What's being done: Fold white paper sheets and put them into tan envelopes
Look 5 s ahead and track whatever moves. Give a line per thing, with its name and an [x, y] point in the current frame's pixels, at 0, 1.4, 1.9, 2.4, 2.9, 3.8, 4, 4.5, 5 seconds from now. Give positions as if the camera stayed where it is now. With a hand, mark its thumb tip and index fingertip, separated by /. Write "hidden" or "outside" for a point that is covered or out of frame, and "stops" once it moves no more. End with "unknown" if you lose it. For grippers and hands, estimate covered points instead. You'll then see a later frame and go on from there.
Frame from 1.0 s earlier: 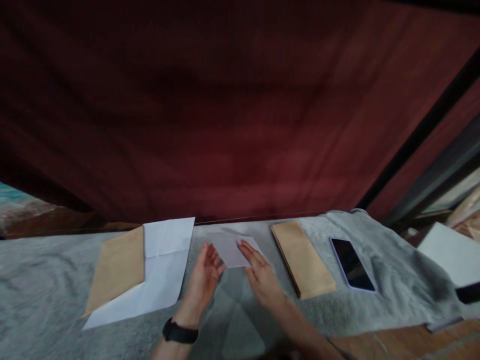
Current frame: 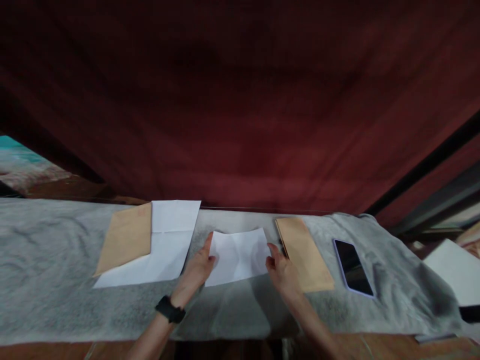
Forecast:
left hand: [216, 256]/[213, 236] [249, 293]/[249, 268] [247, 321]/[250, 285] [240, 325]/[246, 288] [256, 313]/[250, 282] [266, 314]/[255, 277] [266, 312]/[254, 278] stops
right hand: [272, 260]/[269, 245] [244, 260]/[242, 247] [241, 256]/[240, 241] [239, 271]/[236, 251] [245, 274]/[237, 262] [245, 255]/[242, 242] [245, 254]/[242, 242] [246, 257]/[241, 244] [248, 262]/[244, 249]

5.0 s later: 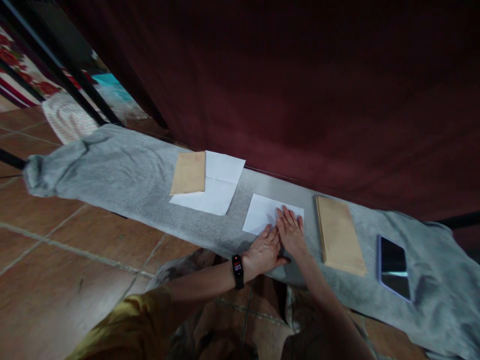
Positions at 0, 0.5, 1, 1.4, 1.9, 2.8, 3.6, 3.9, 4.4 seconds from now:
left hand: [288, 263]/[282, 239] [288, 264]/[282, 239] [288, 263]/[283, 238] [288, 264]/[283, 238] [275, 228]/[280, 215] [268, 212]/[265, 197] [271, 228]/[271, 211] [267, 226]/[262, 207] [274, 240]/[281, 222]
right hand: [280, 223]/[277, 211] [280, 223]/[277, 212] [279, 223]/[277, 212] [279, 223]/[277, 211] [280, 221]/[279, 210] [290, 221]/[298, 210] [280, 231]/[284, 216] [286, 231]/[296, 217] [280, 224]/[277, 212]

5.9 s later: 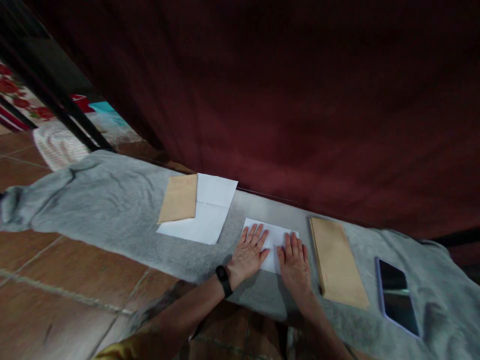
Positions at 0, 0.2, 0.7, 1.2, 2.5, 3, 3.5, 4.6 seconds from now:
folded white paper sheet: [270, 245] [270, 246] [269, 245] [271, 246] [267, 245] [266, 244] [269, 220] [274, 237]
left hand: [268, 251]/[268, 232] [269, 251]/[268, 232] [267, 249]/[267, 231] [268, 251]/[270, 234] [252, 232]/[248, 217] [256, 231]/[251, 227] [257, 240]/[265, 236] [256, 244]/[260, 240]
right hand: [281, 252]/[285, 236] [285, 254]/[293, 238] [296, 251]/[300, 240] [298, 252]/[297, 250] [279, 247]/[285, 233] [279, 246]/[285, 233] [294, 241]/[306, 225] [286, 254]/[281, 246]

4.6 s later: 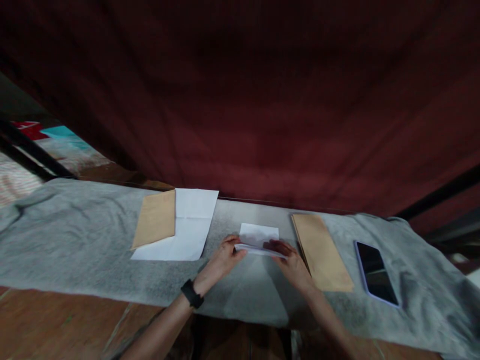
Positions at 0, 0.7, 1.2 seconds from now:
left hand: [242, 252]/[247, 247] [243, 246]/[243, 235] [251, 249]/[253, 232]
right hand: [274, 256]/[268, 249] [275, 250]/[280, 237] [256, 249]/[259, 234]

